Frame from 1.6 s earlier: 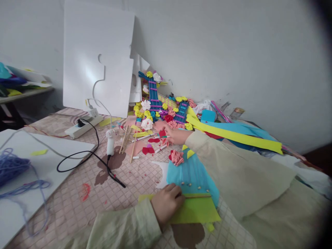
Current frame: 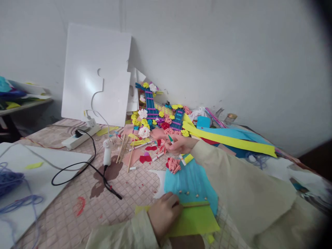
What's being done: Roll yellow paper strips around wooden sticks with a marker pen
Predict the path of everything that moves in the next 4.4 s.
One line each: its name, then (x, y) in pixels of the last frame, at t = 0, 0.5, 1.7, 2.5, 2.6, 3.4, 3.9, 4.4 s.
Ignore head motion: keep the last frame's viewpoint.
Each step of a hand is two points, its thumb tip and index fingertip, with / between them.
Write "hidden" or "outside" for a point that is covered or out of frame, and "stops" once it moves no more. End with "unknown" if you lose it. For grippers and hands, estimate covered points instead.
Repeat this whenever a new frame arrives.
white marker pen with green tip: (171, 140) (246, 187) (235, 195) (217, 179) (218, 184) (227, 186) stops
left hand: (182, 210)/(179, 212) (180, 209)/(183, 212) (182, 211)/(183, 212) (182, 209)/(184, 210) stops
right hand: (169, 151)/(155, 144) (236, 180)/(217, 166) (230, 185)/(222, 176) (212, 178)/(207, 181) (208, 183)/(206, 187) (218, 181)/(219, 185) stops

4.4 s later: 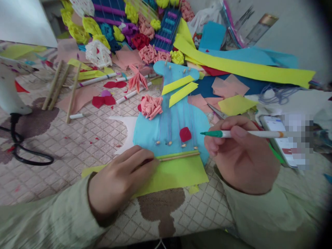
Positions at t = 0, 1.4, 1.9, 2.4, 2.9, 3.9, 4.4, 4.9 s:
white marker pen with green tip: (246, 134) (201, 154) (202, 153) (203, 152) (205, 164) (205, 163) (206, 164) (208, 171)
thin wooden stick: (169, 158) (159, 158) (161, 158) (161, 158) (164, 158) stops
right hand: (229, 123)/(232, 130) (178, 156)/(177, 159) (177, 154)/(176, 156) (178, 155)/(177, 158) (179, 164)/(180, 168) (178, 162)/(178, 167) (178, 164)/(178, 170) (185, 172)/(183, 176)

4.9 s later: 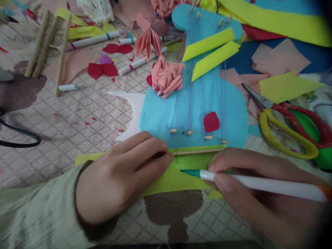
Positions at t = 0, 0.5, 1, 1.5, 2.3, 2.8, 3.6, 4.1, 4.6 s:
white marker pen with green tip: (265, 184) (252, 196) (251, 201) (249, 197) (250, 202) (250, 202) (296, 217) (282, 222) (247, 199)
left hand: (159, 164)/(177, 165) (160, 165)/(176, 164) (161, 166)/(177, 165) (162, 167)/(176, 165) (162, 167)/(174, 163) (162, 166)/(175, 163) (164, 164)/(176, 164) (167, 167)/(176, 164) (167, 166)/(174, 162)
right hand: (215, 176)/(214, 182) (206, 180)/(205, 177) (207, 183)/(204, 177) (206, 181)/(201, 177) (207, 186)/(202, 182) (206, 187)/(200, 182) (231, 195)/(229, 195) (221, 204)/(220, 199) (204, 188)/(201, 186)

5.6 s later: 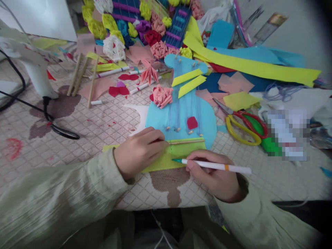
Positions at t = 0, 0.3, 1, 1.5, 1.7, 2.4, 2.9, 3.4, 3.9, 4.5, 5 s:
white marker pen with green tip: (212, 165) (213, 166) (213, 168) (214, 169) (231, 169) (226, 161) (220, 163) (240, 165) (241, 161) (249, 168) (247, 167)
wide yellow paper strip: (163, 160) (163, 160) (163, 160) (163, 160) (163, 160) (168, 155) (161, 158) (173, 157) (175, 158) (182, 158) (180, 156)
thin wooden stick: (175, 142) (176, 143) (176, 142) (176, 143) (176, 142) (177, 143) (156, 156) (157, 158) (165, 150) (173, 146) (172, 147)
left hand: (164, 147)/(170, 147) (165, 147)/(170, 147) (165, 147)/(170, 147) (165, 146)/(170, 148) (165, 147)/(170, 146) (164, 147)/(172, 149) (126, 164)/(145, 163) (134, 163)/(148, 161) (150, 154)/(160, 153) (155, 147)/(165, 146) (157, 149)/(165, 148)
right hand: (189, 162)/(188, 163) (189, 162)/(188, 164) (190, 166)/(189, 171) (190, 167)/(189, 173) (205, 164)/(205, 166) (215, 146)/(214, 144) (209, 153)/(212, 151) (224, 154)/(227, 151) (227, 151)/(229, 150) (237, 154)/(241, 158) (230, 159)/(234, 154)

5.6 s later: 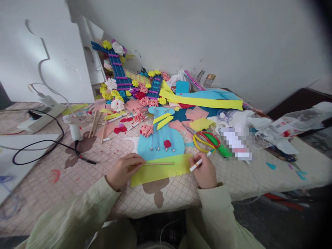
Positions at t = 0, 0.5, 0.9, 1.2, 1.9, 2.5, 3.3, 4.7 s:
white marker pen with green tip: (200, 162) (190, 172) (189, 169) (189, 167) (190, 166) (190, 166) (218, 166) (199, 147)
thin wooden stick: (152, 164) (154, 159) (158, 156) stops
left hand: (142, 164)/(147, 164) (145, 155)/(148, 155) stops
right hand: (191, 159)/(194, 161) (183, 172)/(179, 169) (182, 169)/(179, 166) (182, 166)/(179, 162) (182, 165)/(180, 161) (182, 165)/(179, 161) (209, 154)/(205, 149) (194, 143)/(194, 145)

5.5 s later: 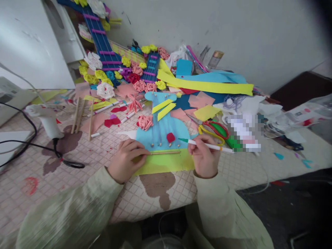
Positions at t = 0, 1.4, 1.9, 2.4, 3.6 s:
white marker pen with green tip: (206, 145) (175, 151) stops
right hand: (197, 139)/(197, 142) (162, 151)/(163, 152) (162, 151)/(163, 153) (163, 151)/(164, 152) (162, 152)/(162, 154)

